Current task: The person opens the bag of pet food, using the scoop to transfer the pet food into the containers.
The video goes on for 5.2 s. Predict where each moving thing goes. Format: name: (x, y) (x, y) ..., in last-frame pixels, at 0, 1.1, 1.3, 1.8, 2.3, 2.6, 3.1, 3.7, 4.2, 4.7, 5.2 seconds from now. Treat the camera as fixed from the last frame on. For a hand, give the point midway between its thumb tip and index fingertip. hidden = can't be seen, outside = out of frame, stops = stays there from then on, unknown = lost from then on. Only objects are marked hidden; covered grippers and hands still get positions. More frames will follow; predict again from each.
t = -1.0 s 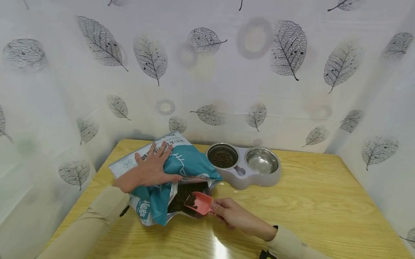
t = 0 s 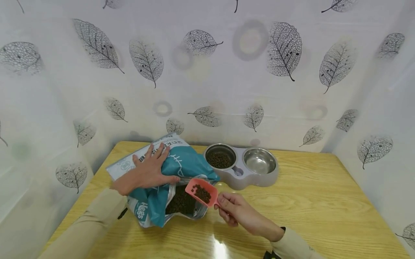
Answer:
pink plastic scoop: (203, 193) (231, 157) (232, 155) (230, 155) (225, 157) (230, 155) (233, 153) (230, 163) (217, 194) (204, 206) (197, 206)
right hand: (217, 205) (238, 166) (238, 161) (236, 162) (230, 163) (234, 161) (239, 162) (242, 171) (232, 199) (213, 210) (204, 213)

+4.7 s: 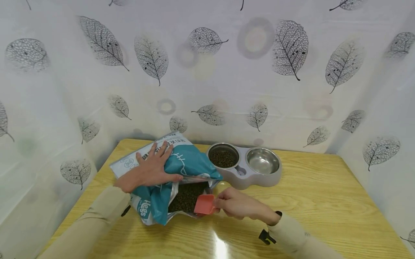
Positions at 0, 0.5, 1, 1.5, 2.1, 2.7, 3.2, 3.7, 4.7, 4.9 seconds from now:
pink plastic scoop: (206, 204) (200, 204) (203, 204) (205, 199) (221, 177) (260, 160) (271, 160) (275, 158) (225, 197) (216, 200)
right hand: (215, 209) (206, 211) (213, 213) (220, 209) (235, 190) (266, 169) (277, 167) (281, 170) (242, 203) (232, 208)

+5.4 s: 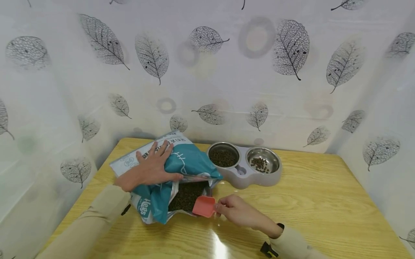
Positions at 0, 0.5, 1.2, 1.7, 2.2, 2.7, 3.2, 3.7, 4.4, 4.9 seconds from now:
pink plastic scoop: (206, 206) (200, 204) (199, 204) (203, 201) (208, 188) (228, 175) (257, 162) (271, 161) (275, 159) (267, 163)
right hand: (214, 212) (206, 210) (207, 213) (214, 211) (224, 201) (241, 188) (264, 174) (276, 168) (281, 172) (273, 173)

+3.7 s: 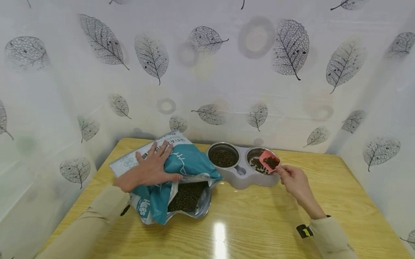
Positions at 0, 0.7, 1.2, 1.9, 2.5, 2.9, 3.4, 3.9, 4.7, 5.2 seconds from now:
pink plastic scoop: (270, 161) (275, 159) (267, 163) (219, 197) (203, 208) (196, 205) (199, 204) (201, 203) (215, 184) (251, 165)
right hand: (276, 168) (280, 172) (272, 173) (235, 205) (210, 217) (204, 215) (208, 215) (212, 214) (229, 197) (258, 175)

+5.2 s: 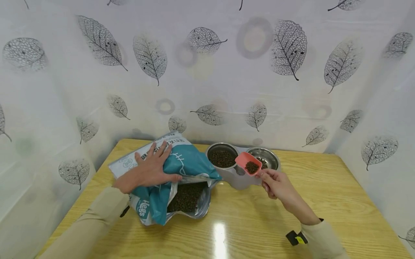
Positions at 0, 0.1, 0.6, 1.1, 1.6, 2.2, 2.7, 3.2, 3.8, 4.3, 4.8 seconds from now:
pink plastic scoop: (250, 165) (255, 163) (268, 160) (272, 158) (266, 159) (223, 194) (204, 206) (195, 205) (197, 204) (202, 203) (204, 203)
right hand: (257, 175) (263, 174) (274, 168) (277, 171) (271, 169) (240, 202) (216, 213) (202, 214) (205, 214) (211, 213) (216, 212)

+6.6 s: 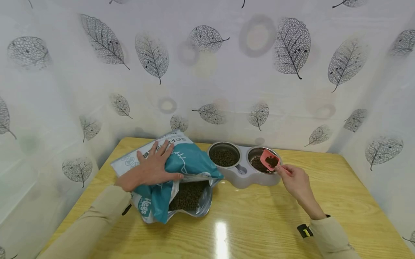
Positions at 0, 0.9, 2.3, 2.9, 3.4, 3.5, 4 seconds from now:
pink plastic scoop: (270, 160) (271, 156) (205, 207) (199, 204) (201, 203) (202, 201) (205, 191)
right hand: (276, 168) (276, 166) (216, 212) (205, 210) (212, 210) (215, 209) (221, 203)

